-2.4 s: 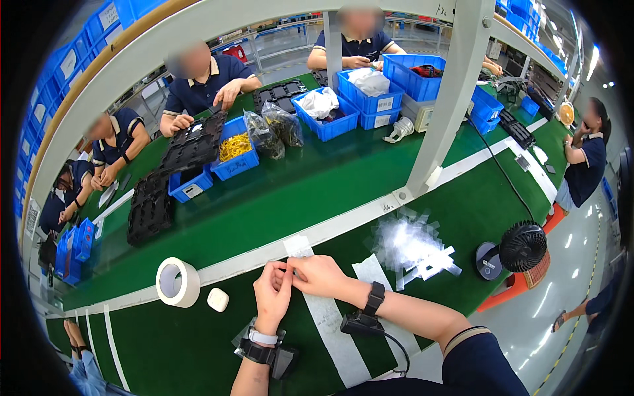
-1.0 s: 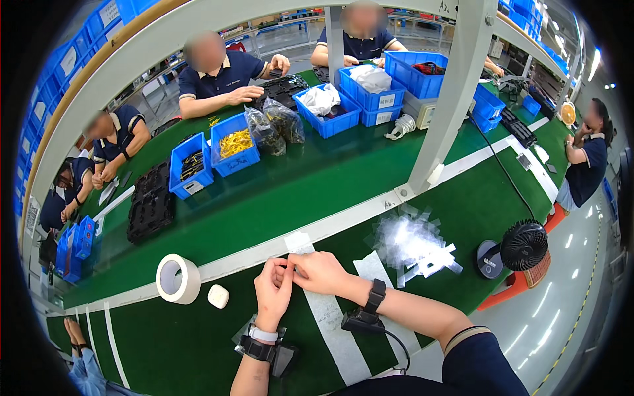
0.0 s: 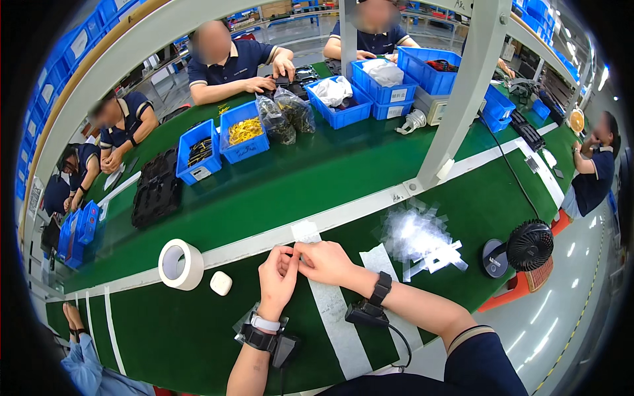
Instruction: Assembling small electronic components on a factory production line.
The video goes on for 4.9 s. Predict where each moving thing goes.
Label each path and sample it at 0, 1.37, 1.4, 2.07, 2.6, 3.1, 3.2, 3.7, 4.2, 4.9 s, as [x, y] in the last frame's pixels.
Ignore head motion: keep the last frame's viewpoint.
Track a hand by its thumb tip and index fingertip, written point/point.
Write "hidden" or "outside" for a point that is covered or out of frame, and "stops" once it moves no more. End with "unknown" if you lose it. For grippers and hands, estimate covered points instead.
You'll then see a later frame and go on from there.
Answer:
left hand: [296, 256]/[294, 255] [297, 253]/[294, 252] [297, 253]/[295, 252] [296, 256]/[295, 255] [296, 256]/[294, 255] [298, 256]/[295, 254] [296, 256]/[295, 254] [298, 252]/[297, 250] [301, 245]/[299, 241] [295, 246]/[294, 243]
right hand: [299, 263]/[299, 256] [299, 259]/[301, 252] [299, 259]/[301, 252] [299, 263]/[300, 256] [298, 264]/[300, 257] [299, 263]/[299, 256] [299, 262]/[300, 255] [303, 261]/[302, 252] outside outside

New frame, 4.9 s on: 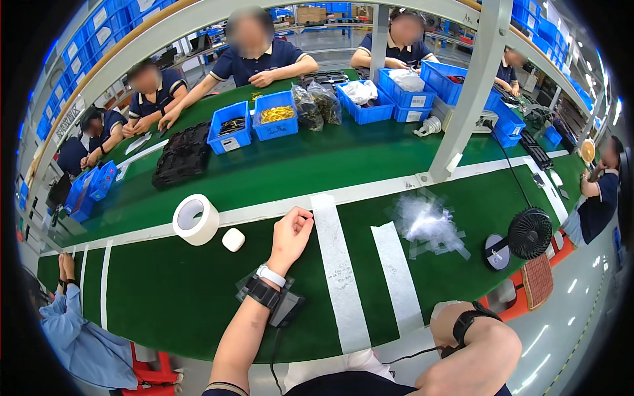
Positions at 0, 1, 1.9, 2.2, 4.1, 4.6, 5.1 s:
right hand: outside [389, 362]/[337, 345] [368, 362]/[334, 332] [442, 320]/[461, 247] unknown

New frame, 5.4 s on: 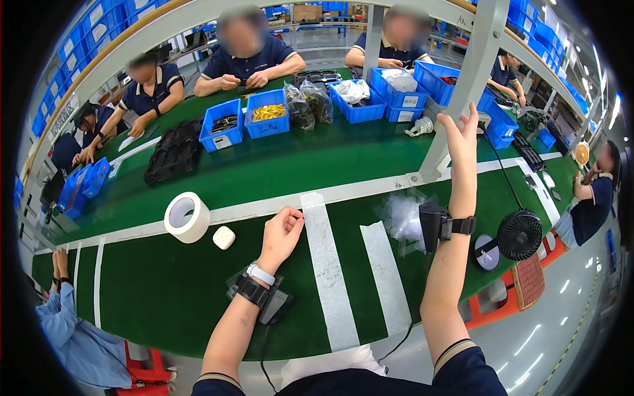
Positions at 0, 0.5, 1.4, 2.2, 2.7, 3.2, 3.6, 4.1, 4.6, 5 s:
right hand: [437, 112]/[467, 102] [441, 111]/[468, 103] [430, 120]/[462, 116] [440, 118]/[463, 115] [434, 117]/[448, 112] [431, 117]/[442, 111] [427, 119]/[445, 113] [424, 119]/[448, 115] [423, 121]/[452, 117] [429, 122]/[443, 116]

